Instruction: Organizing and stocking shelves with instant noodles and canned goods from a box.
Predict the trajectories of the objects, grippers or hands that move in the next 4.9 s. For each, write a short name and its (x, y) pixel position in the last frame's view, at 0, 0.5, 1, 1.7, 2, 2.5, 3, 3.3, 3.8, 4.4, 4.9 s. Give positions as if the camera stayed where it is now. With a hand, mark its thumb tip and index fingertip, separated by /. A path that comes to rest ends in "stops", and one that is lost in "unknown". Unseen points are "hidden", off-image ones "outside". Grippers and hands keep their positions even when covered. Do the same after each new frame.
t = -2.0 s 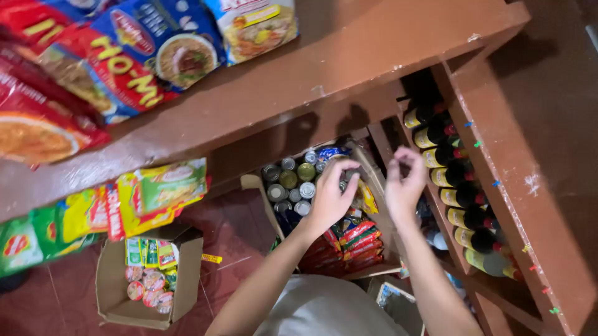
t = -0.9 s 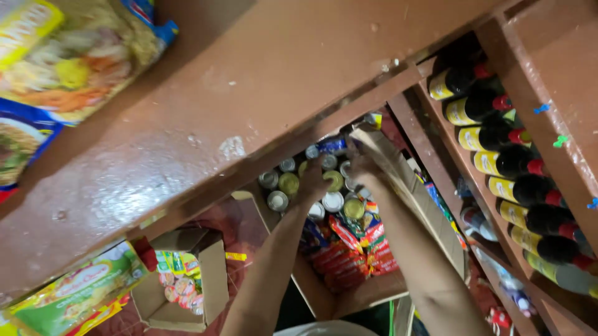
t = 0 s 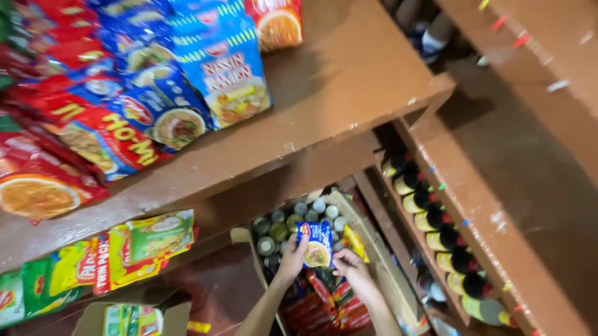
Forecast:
blue Lucky Me noodle pack: (315, 245) (290, 230) (228, 148) outside outside outside outside outside outside stops
left hand: (305, 236)/(309, 235) (259, 255)/(247, 234) (159, 218)/(121, 192) outside outside outside outside (65, 16)/outside (288, 221)/(279, 192) (303, 300)/(291, 289) (295, 274)/(285, 266)
right hand: (335, 257)/(334, 258) (292, 253)/(288, 236) (209, 192)/(205, 168) outside outside outside outside outside (307, 217)/(305, 204) (324, 268)/(323, 264) (311, 277)/(307, 266)

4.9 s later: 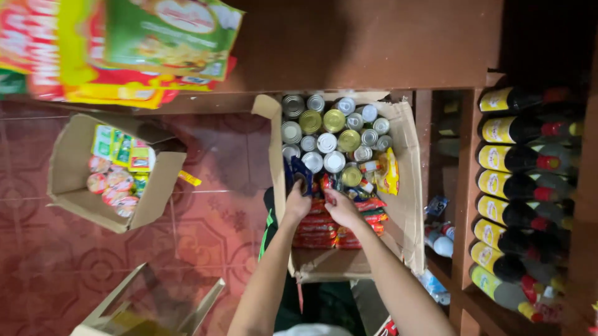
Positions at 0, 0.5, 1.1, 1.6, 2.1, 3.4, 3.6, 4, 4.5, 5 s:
blue Lucky Me noodle pack: (301, 174) (306, 172) (319, 183) (324, 200) (326, 128) hidden hidden hidden hidden hidden
left hand: (308, 192)/(300, 178) (314, 189)/(308, 176) (312, 188)/(318, 188) (319, 222)/(313, 196) (271, 200)/(264, 132) unknown
right hand: (326, 204)/(325, 190) (318, 189)/(313, 175) (341, 211)/(336, 198) (355, 222)/(361, 198) (350, 155)/(382, 100) unknown

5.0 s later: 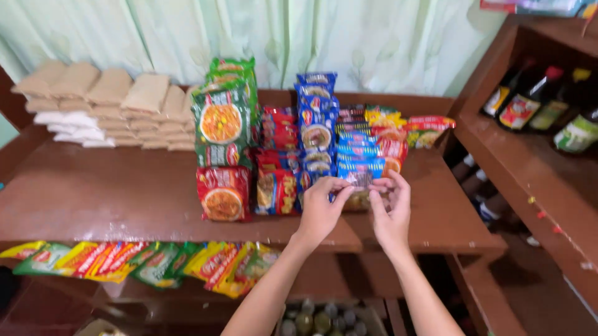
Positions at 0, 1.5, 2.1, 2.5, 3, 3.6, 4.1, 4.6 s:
blue Lucky Me noodle pack: hidden (297, 333) outside outside outside outside (326, 247) (305, 151)
left hand: (350, 188)/(345, 185) outside outside outside outside outside/(325, 333) (317, 269)/(309, 236) (297, 172)/(280, 137)
right hand: (373, 193)/(390, 172) outside outside outside outside outside (338, 258)/(348, 247) (320, 165)/(329, 154)

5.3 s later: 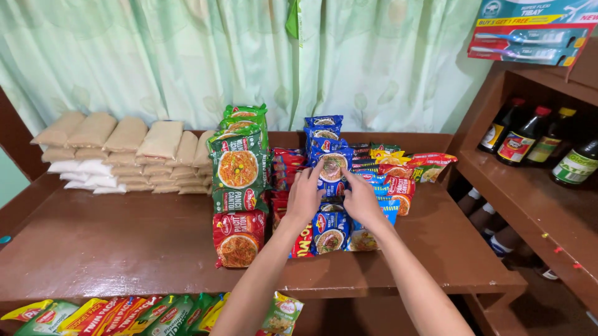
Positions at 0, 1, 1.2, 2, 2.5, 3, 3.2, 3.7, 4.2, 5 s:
left hand: (321, 193)/(321, 159) (325, 187)/(325, 153) (329, 190)/(323, 162) outside outside outside outside outside outside outside
right hand: (348, 193)/(343, 169) (355, 194)/(349, 176) (374, 213)/(371, 202) outside outside outside outside outside outside outside

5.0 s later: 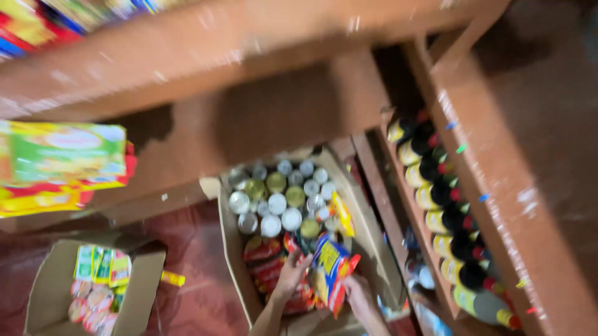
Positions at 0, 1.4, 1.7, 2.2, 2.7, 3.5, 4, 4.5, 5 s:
blue and red Xtra Big noodle pack: (333, 271) (374, 133) (356, 62) outside outside outside outside outside outside
left hand: (310, 256)/(301, 248) (288, 173)/(288, 136) (256, 89)/(218, 83) outside outside outside outside outside outside
right hand: (345, 275)/(350, 281) (482, 139)/(462, 105) (433, 68)/(449, 27) outside outside outside outside outside outside

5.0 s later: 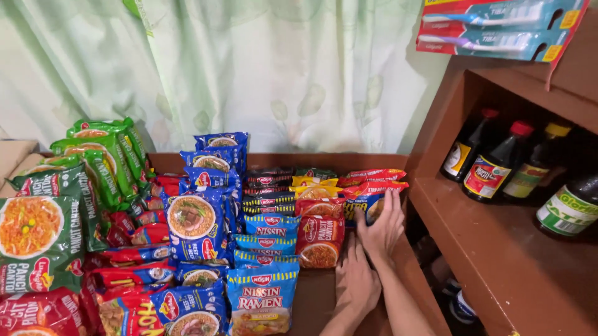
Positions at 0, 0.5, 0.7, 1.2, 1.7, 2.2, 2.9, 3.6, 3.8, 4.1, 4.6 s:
left hand: (374, 268)/(354, 235) (376, 269)/(362, 237) (383, 265)/(367, 235) outside outside outside outside outside outside outside outside
right hand: (353, 212)/(387, 189) (404, 246)/(428, 235) (427, 305)/(454, 289) outside outside outside outside outside outside outside outside

